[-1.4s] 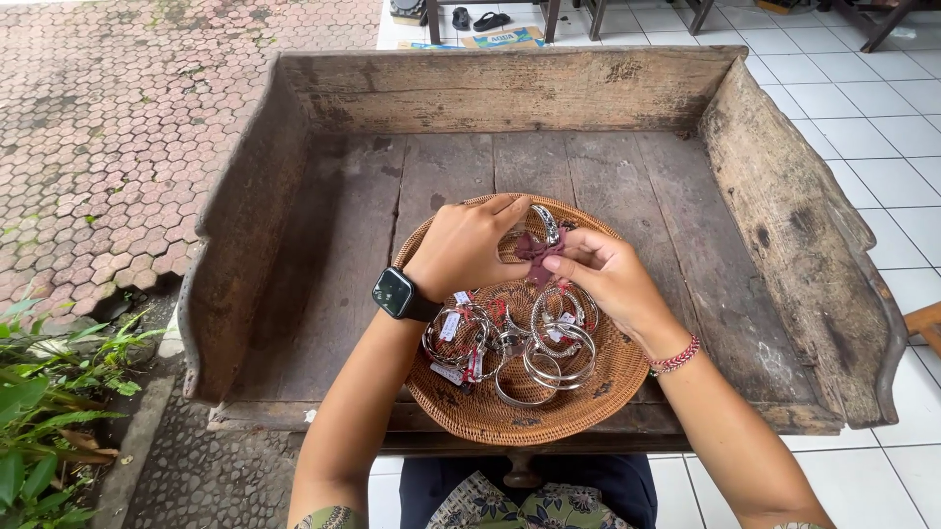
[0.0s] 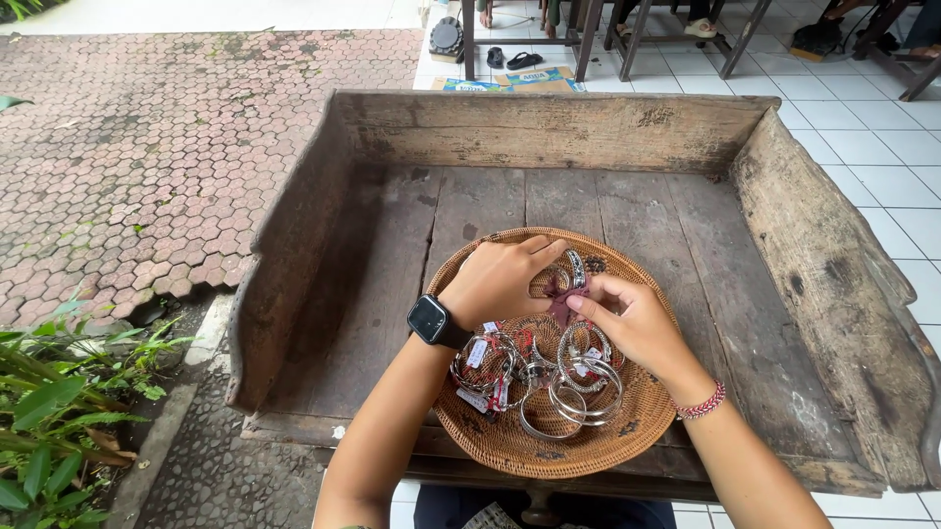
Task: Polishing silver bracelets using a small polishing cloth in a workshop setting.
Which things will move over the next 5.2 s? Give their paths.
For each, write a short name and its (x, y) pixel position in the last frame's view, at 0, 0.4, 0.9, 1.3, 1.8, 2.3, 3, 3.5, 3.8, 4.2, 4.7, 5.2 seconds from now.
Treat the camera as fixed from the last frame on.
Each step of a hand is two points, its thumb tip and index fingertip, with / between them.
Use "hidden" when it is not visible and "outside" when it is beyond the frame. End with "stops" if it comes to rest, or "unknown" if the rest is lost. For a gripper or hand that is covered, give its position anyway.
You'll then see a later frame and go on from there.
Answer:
patterned silver bracelet: (562, 272) (561, 273) (560, 276) (558, 276) (554, 284) (553, 285) (552, 289) stops
small maroon polishing cloth: (563, 300) (563, 304) (566, 307) (565, 305) (565, 311) (566, 312) stops
left hand: (547, 305)/(567, 243) (546, 304)/(565, 246) (547, 307)/(562, 249) (547, 307)/(560, 249) (546, 310)/(575, 251) (553, 319)/(567, 257) (552, 322)/(564, 265) (550, 321)/(562, 268) (556, 323)/(568, 261) stops
right hand: (575, 301)/(580, 313) (573, 300)/(579, 313) (573, 299)/(579, 314) (572, 299)/(578, 316) (570, 306)/(573, 313) (576, 308)/(569, 311) (568, 315)/(566, 316) (564, 317)/(566, 312) (564, 314)/(562, 304) (569, 312)/(563, 316) (569, 313)/(563, 319) (564, 312)/(569, 321)

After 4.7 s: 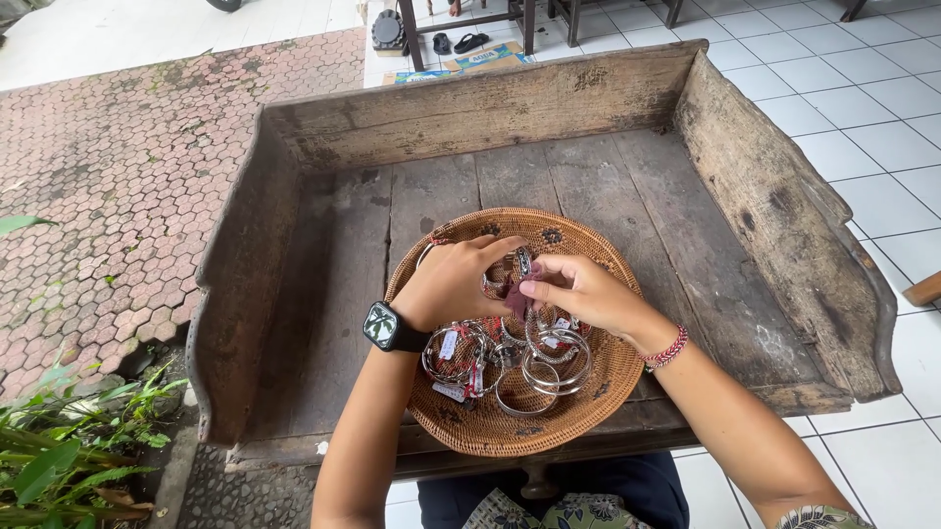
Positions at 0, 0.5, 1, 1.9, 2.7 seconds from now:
left hand: (512, 307)/(522, 238) (515, 304)/(520, 240) (511, 304)/(517, 240) (502, 293)/(524, 233) (530, 298)/(521, 233)
right hand: (521, 289)/(517, 296) (515, 289)/(523, 298) (518, 294)/(522, 293) (529, 272)/(528, 288) (525, 276)/(514, 276)

